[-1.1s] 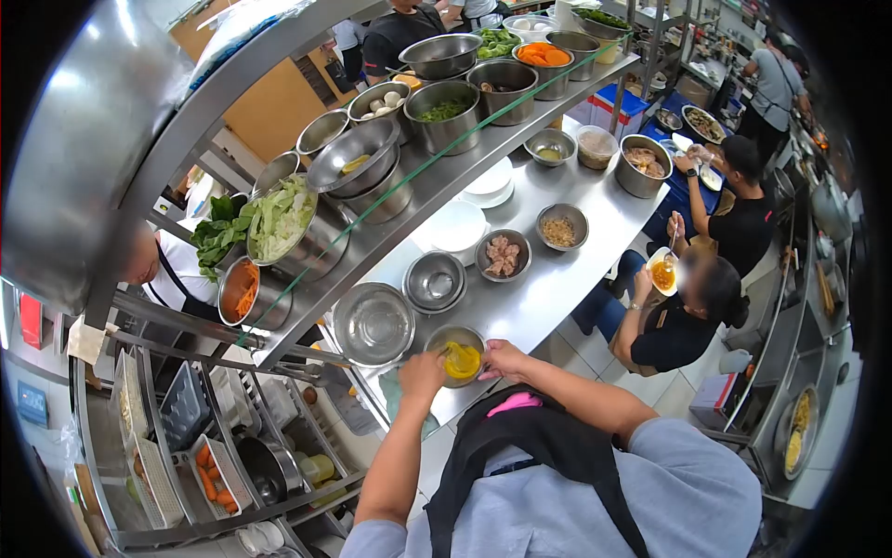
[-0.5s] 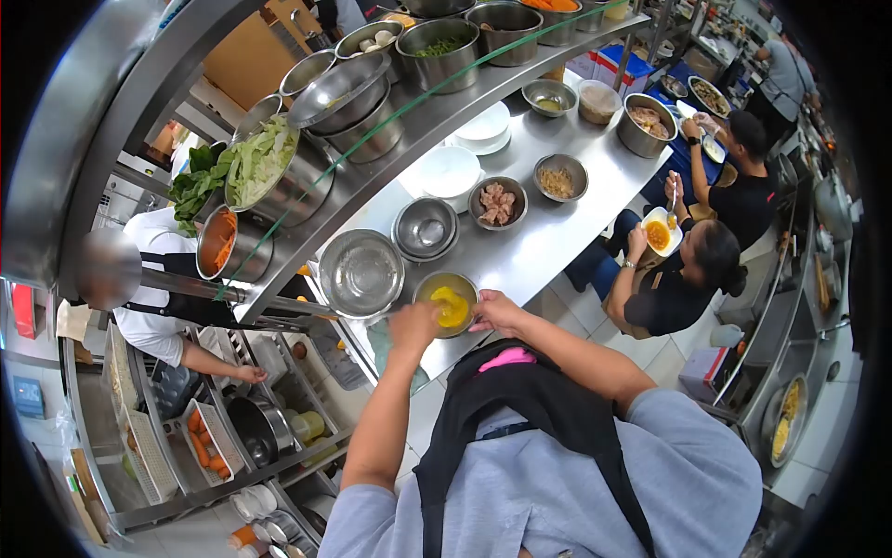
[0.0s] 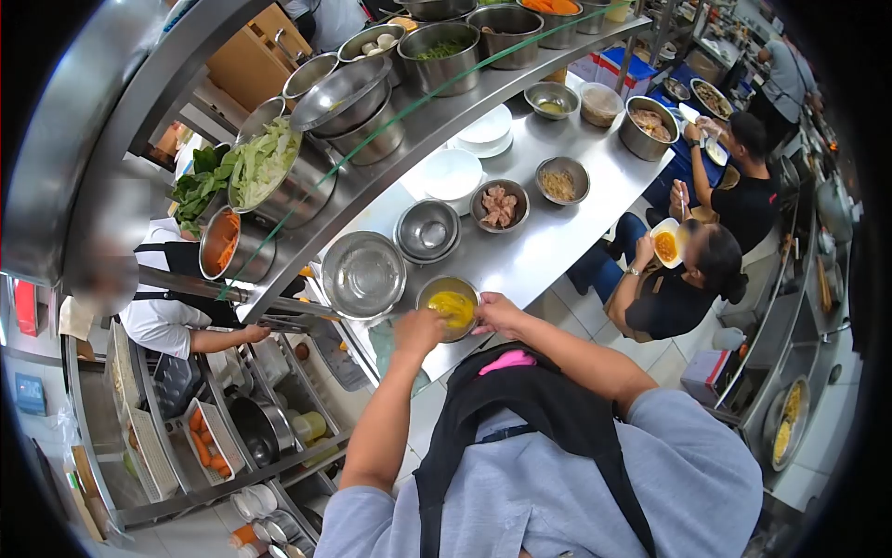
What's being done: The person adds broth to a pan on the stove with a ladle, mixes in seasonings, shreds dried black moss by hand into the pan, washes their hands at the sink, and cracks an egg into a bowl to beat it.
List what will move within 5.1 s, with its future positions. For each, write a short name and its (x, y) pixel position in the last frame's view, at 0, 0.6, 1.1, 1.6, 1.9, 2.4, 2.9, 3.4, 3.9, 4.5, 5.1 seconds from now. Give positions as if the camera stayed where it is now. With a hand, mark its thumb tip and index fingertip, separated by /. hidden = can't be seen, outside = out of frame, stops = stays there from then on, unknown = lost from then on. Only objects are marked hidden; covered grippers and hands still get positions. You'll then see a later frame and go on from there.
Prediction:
left hand: (441, 316)/(439, 313) (435, 307)/(432, 308) (442, 314)/(436, 312) (441, 313)/(441, 311) (435, 315)/(429, 314) (437, 312)/(433, 308) (421, 342)/(414, 326) (402, 361)/(393, 346) (322, 385)/(313, 370) (168, 275)/(169, 285) (197, 221)/(195, 217)
right hand: (471, 309)/(470, 303) (471, 308)/(469, 301) (473, 310)/(471, 304) (469, 310)/(467, 304) (460, 311)/(459, 306) (461, 309)/(458, 301) (466, 310)/(464, 302) (455, 323)/(452, 312) (464, 324)/(462, 316) (482, 319)/(483, 317) (539, 470)/(539, 467)

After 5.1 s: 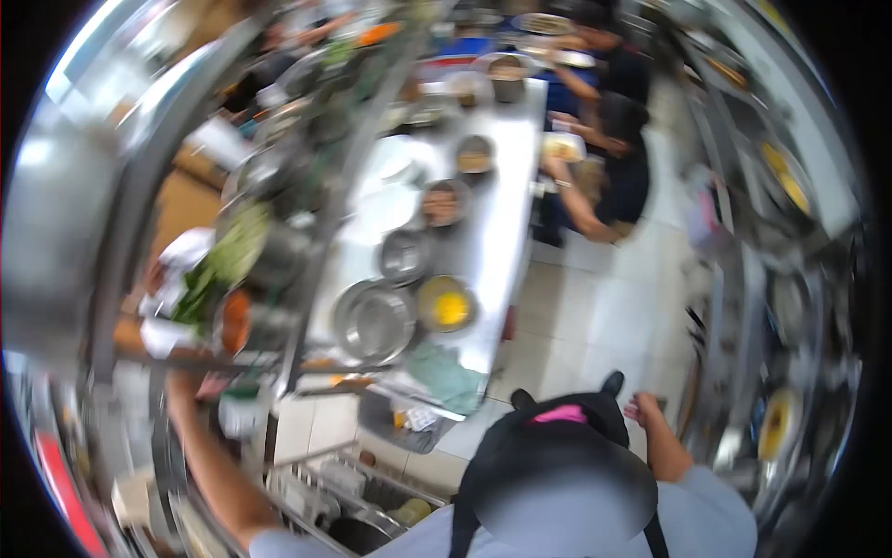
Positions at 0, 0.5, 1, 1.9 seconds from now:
left hand: (206, 355)/(203, 353) (216, 350)/(217, 347) (539, 422)/(530, 412) unknown
right hand: (631, 385)/(629, 384) (639, 386)/(635, 396) (655, 382)/(654, 386) unknown

